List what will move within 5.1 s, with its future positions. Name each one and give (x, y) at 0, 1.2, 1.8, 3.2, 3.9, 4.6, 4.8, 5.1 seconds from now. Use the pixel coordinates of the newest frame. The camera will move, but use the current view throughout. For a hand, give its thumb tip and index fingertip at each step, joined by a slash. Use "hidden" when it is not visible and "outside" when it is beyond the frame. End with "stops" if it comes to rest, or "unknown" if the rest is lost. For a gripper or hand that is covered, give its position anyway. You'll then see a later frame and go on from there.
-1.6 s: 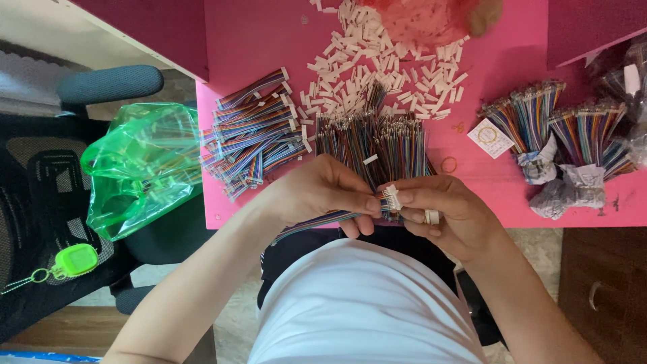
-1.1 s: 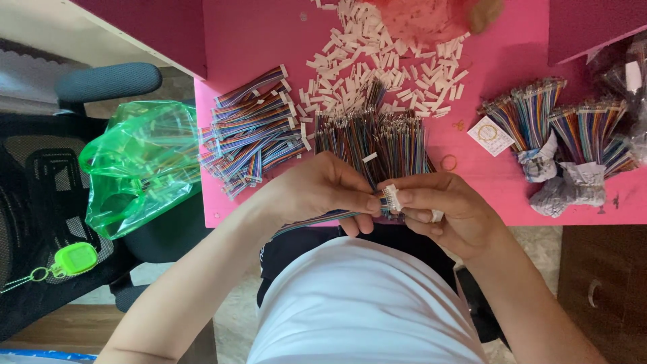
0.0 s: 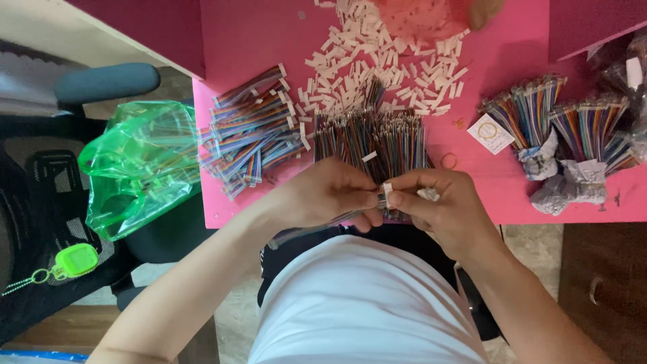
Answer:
rainbow ribbon cable: (330, 221) (362, 195) (254, 136) hidden hidden hidden hidden hidden
rainbow ribbon cable: hidden hidden hidden (391, 133) (374, 146) (367, 205) (363, 209) (362, 208)
handful of white connectors: (429, 194) (427, 190) hidden hidden hidden (446, 190) (442, 194) (437, 196)
left hand: (373, 202)/(372, 215) (371, 204)/(363, 217) (306, 145)/(300, 118) (392, 150)/(409, 151) (369, 100)/(387, 103) (399, 177)/(407, 179) stops
right hand: (391, 199)/(387, 194) (395, 194)/(388, 187) (427, 187)/(428, 197) (399, 196)/(402, 211) (390, 206)/(390, 218) (430, 147)/(433, 178) (421, 147)/(433, 178) (416, 147)/(412, 172)

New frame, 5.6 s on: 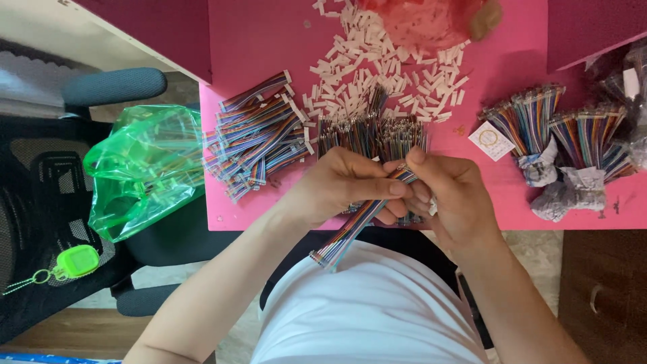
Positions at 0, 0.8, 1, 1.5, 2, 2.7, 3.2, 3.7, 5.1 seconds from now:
rainbow ribbon cable: (362, 217) (355, 208) (348, 204) (352, 221) (341, 203) (338, 227) (330, 221) stops
handful of white connectors: (433, 206) (432, 209) (426, 189) (421, 210) (416, 193) (414, 213) (426, 218) (427, 218) (432, 216)
left hand: (396, 186)/(405, 190) (389, 175)/(397, 184) (381, 170)/(390, 179) (386, 183)/(395, 196) (375, 176)/(383, 180) (383, 207)/(389, 214) (378, 210)/(379, 219) stops
right hand: (420, 152)/(396, 171) (408, 158)/(399, 168) (416, 152)/(398, 154) (401, 168)/(388, 169) (418, 170)/(393, 154) (405, 194)/(385, 181) (411, 199)/(391, 193) (412, 198)/(390, 191) (407, 204)/(394, 195)

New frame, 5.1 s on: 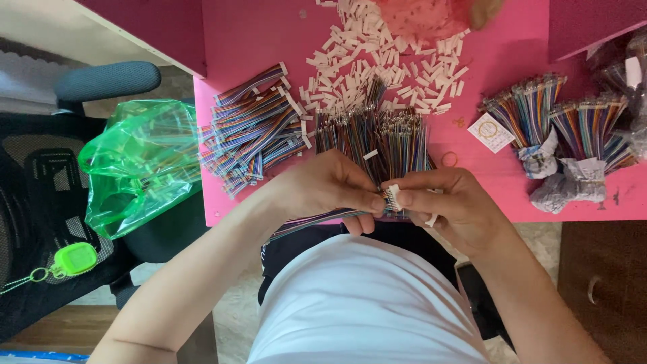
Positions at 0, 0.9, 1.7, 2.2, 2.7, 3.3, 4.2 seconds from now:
rainbow ribbon cable: (326, 216) (331, 222) (305, 176) hidden hidden hidden hidden
rainbow ribbon cable: hidden hidden hidden hidden (417, 164) (404, 136) (381, 201)
white plastic connector: (393, 197) (393, 188) (356, 155) hidden hidden hidden hidden
handful of white connectors: (433, 209) (432, 195) (435, 210) hidden hidden hidden (454, 183)
left hand: (381, 206)/(376, 216) (382, 196)/(382, 210) (335, 161)/(332, 167) (400, 206)/(404, 191) (413, 203)/(413, 194) (407, 161)/(420, 163) (412, 174)/(420, 180)
right hand: (407, 197)/(393, 189) (398, 189)/(392, 182) (416, 171)/(407, 169) (423, 202)/(428, 199) (430, 189)/(434, 207) (408, 204)/(413, 220) (432, 128)/(432, 160)

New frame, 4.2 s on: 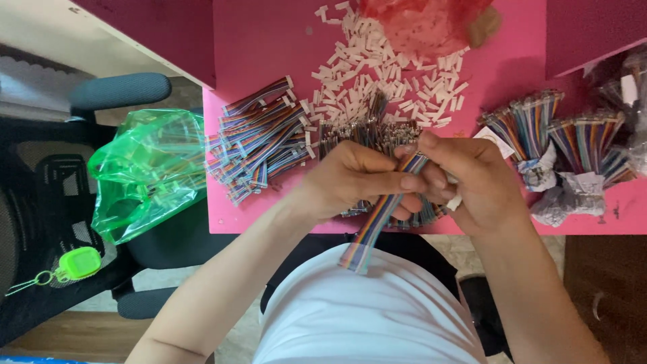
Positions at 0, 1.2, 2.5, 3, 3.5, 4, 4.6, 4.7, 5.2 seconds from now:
rainbow ribbon cable: (382, 210) (368, 193) (346, 228) (332, 223) stops
white plastic connector: hidden hidden (392, 196) (402, 205) (401, 201) stops
handful of white connectors: (453, 194) (443, 187) (419, 185) (432, 217) (435, 218) (436, 195) stops
left hand: (411, 184)/(420, 190) (400, 159)/(409, 168) (392, 219)/(391, 229) (383, 215)/(383, 225) stops
right hand: (432, 140)/(432, 171) (434, 133)/(398, 140) (405, 199)/(386, 170) (415, 202)/(402, 198) (415, 200)/(402, 195) (410, 199)/(398, 191) (407, 200)/(398, 193) stops

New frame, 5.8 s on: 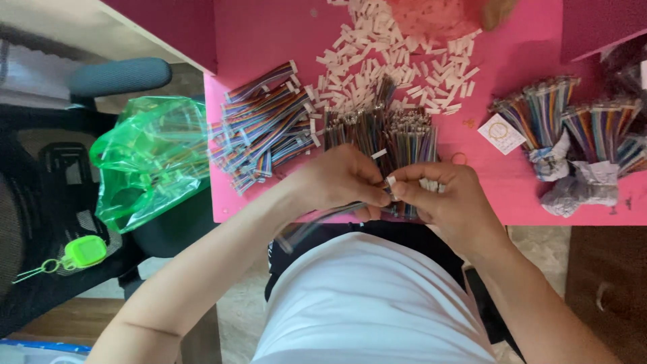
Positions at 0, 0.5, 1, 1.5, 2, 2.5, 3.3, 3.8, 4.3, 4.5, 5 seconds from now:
rainbow ribbon cable: (330, 213) (327, 213) (343, 204) (338, 211) (346, 209) (359, 189) (345, 182) (296, 94) hidden hidden hidden
white plastic connector: (391, 187) (389, 188) (382, 181) (386, 188) (384, 189) (387, 181) (370, 175) hidden hidden hidden hidden
handful of white connectors: (430, 185) (427, 184) (417, 179) (423, 183) (421, 185) (422, 180) (404, 174) hidden hidden hidden hidden
left hand: (384, 202)/(375, 208) (379, 195)/(370, 209) (377, 187)/(372, 202) (378, 196)/(368, 210) (376, 194)/(369, 209) (374, 188)/(367, 203) (355, 181)/(349, 189) (334, 108)/(331, 76) (423, 179)/(420, 171) (433, 204)/(440, 198) (421, 195)/(429, 202)
right hand: (394, 189)/(389, 184) (393, 189)/(387, 184) (393, 181)/(385, 178) (394, 187)/(384, 182) (394, 185)/(385, 182) (395, 180)/(387, 177) (381, 170)/(376, 168) (447, 213)/(449, 216) (472, 239)/(466, 246) (459, 220)/(451, 225) (428, 214)/(419, 224)

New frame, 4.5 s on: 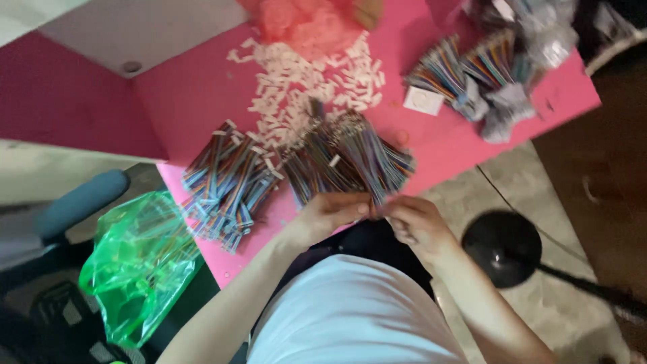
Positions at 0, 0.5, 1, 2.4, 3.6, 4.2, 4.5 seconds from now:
rainbow ribbon cable: (368, 172) (367, 168) (336, 157) (313, 265) (285, 275) (282, 282) (278, 284)
white plastic connector: hidden hidden hidden hidden (333, 222) (338, 234) (331, 236)
handful of white connectors: hidden hidden hidden hidden (363, 237) (364, 248) (368, 250)
left hand: (357, 210)/(365, 200) (342, 209)/(355, 210) (345, 212)/(356, 204) (331, 231)/(338, 234) (307, 243)/(319, 247) (317, 258)/(326, 262) (316, 262)/(324, 267)
right hand: (392, 209)/(389, 216) (355, 222)/(354, 233) (349, 223)/(351, 233) (339, 198)/(337, 212) (342, 215)/(325, 208) (341, 219)/(335, 227) (344, 235)/(339, 244)

